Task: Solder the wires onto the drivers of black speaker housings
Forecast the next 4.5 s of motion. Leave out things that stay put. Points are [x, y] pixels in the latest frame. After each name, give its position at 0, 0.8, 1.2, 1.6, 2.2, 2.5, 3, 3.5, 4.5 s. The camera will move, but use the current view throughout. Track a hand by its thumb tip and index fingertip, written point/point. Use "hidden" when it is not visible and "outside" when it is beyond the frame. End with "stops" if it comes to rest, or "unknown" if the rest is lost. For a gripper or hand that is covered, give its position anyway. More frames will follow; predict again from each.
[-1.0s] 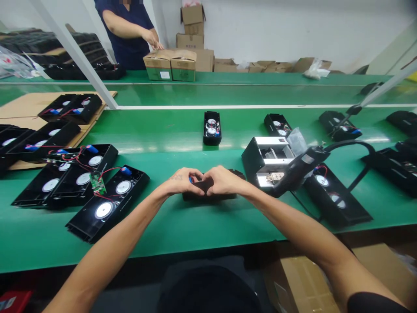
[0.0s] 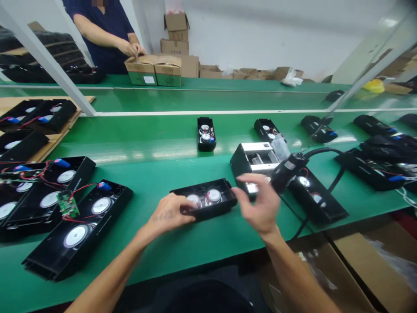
black electric screwdriver: [285, 174] [339, 175] [318, 191] [283, 190] [358, 186] [340, 157] [315, 169] [298, 187] [323, 180]
left hand: [193, 218]/[195, 210] [200, 220]/[203, 218] stops
right hand: [236, 190]/[240, 179] [300, 165]/[314, 165] [273, 186]/[283, 179] [247, 190]/[255, 182] [304, 172]/[319, 167] [317, 147]/[330, 144] [277, 168]/[289, 166] [256, 188]/[265, 180] [281, 179]/[291, 173]

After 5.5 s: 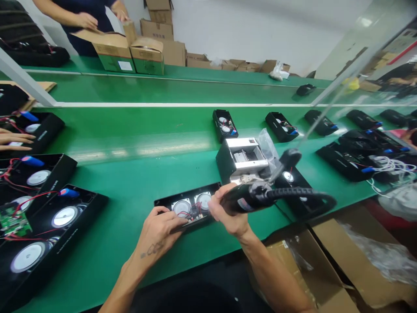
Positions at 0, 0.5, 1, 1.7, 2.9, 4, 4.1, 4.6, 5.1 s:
black electric screwdriver: [242, 198] [285, 192] [307, 168] [228, 195] [314, 219] [297, 200] [302, 199] [284, 199] [284, 195]
left hand: [182, 223]/[187, 223] [183, 222]/[186, 222] [185, 221]/[189, 217] [184, 225]/[185, 220] [191, 226]/[192, 215] [207, 216]/[208, 218] [207, 218]/[208, 219] [207, 216]/[209, 214] [209, 215]/[208, 216]
right hand: [210, 200]/[220, 195] [243, 193]/[253, 186] [269, 162]/[282, 162] [184, 205]/[193, 194] [250, 203]/[263, 195] [266, 198]/[272, 186] [270, 199]/[275, 187] [256, 199]/[264, 188] [256, 196]/[263, 187]

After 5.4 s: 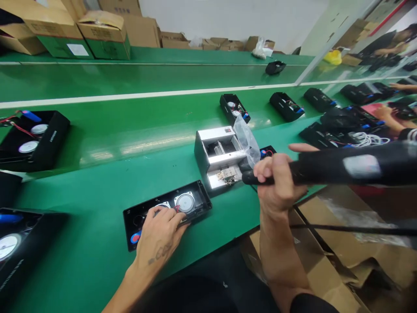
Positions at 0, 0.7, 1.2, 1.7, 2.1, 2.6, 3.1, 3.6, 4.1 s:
black electric screwdriver: [329, 167] [248, 208] [235, 205] [227, 220] [250, 194] [251, 191] [295, 200] [299, 197] [300, 208]
left hand: [185, 220]/[185, 218] [187, 222]/[185, 223] [187, 222]/[185, 222] [188, 222]/[184, 225] [176, 211]/[184, 215] [187, 208]/[189, 214] [185, 206]/[190, 211] [186, 204]/[190, 208] [191, 217]/[193, 220]
right hand: [274, 157]/[291, 153] [200, 210]/[209, 198] [189, 210]/[200, 200] [183, 222]/[198, 210] [215, 194]/[225, 184] [214, 193]/[223, 184] [249, 193]/[259, 185] [251, 192]/[264, 183] [255, 201]/[266, 191]

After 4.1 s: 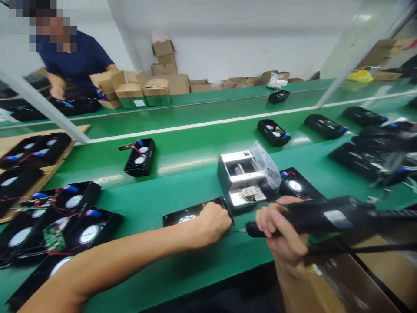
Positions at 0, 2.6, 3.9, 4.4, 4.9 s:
black speaker housing: [197, 222] [216, 213] [201, 222] [199, 226] hidden
black electric screwdriver: [313, 217] [286, 228] [291, 210] [288, 212] [259, 187]
black speaker housing: [141, 157] [141, 157] [141, 157] [141, 157] [171, 149]
left hand: [217, 230]/[218, 233] [207, 209]/[209, 216] [214, 225]/[209, 226] [245, 164]/[245, 166] [180, 167]/[178, 160]
right hand: [273, 211]/[282, 202] [260, 229]/[259, 219] [265, 208]/[267, 203] [265, 208]/[267, 200] unknown

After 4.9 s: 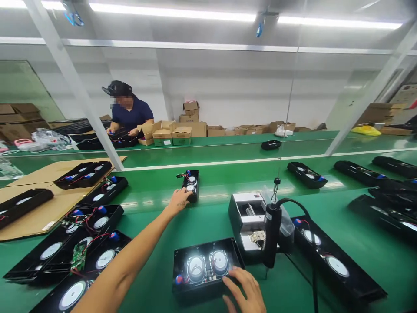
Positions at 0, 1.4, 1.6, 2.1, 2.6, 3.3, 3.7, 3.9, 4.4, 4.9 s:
black speaker housing: [191, 185] [181, 270] [177, 268] [186, 265] [196, 264] [192, 259] [188, 261] [189, 261] [190, 259] [201, 262]
left hand: [193, 201]/[192, 195] [156, 306]/[164, 292] [164, 308]/[159, 276] [172, 303]/[181, 261] [189, 295]/[191, 283] [192, 279]/[186, 271] [191, 271]/[189, 256] [191, 270]/[190, 254] [191, 269]/[182, 262] [191, 287]/[187, 279]

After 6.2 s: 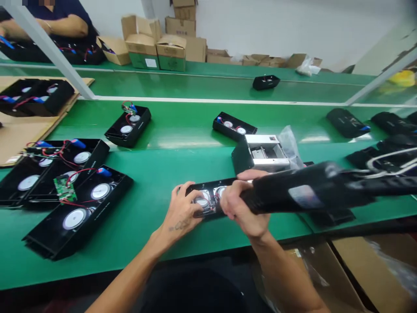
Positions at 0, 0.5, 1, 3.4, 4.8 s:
black electric screwdriver: [292, 191] [242, 187] hidden [265, 200] [285, 178]
black speaker housing: [212, 199] [204, 200] [204, 201] [202, 205] [210, 122]
black speaker housing: [129, 125] [129, 125] [129, 125] [129, 125] [170, 145]
left hand: [202, 213]/[204, 214] [202, 212]/[207, 209] [200, 209]/[204, 205] [212, 216]/[212, 218] [175, 171]/[180, 164]
right hand: [231, 195]/[244, 177] [199, 197]/[208, 183] unknown

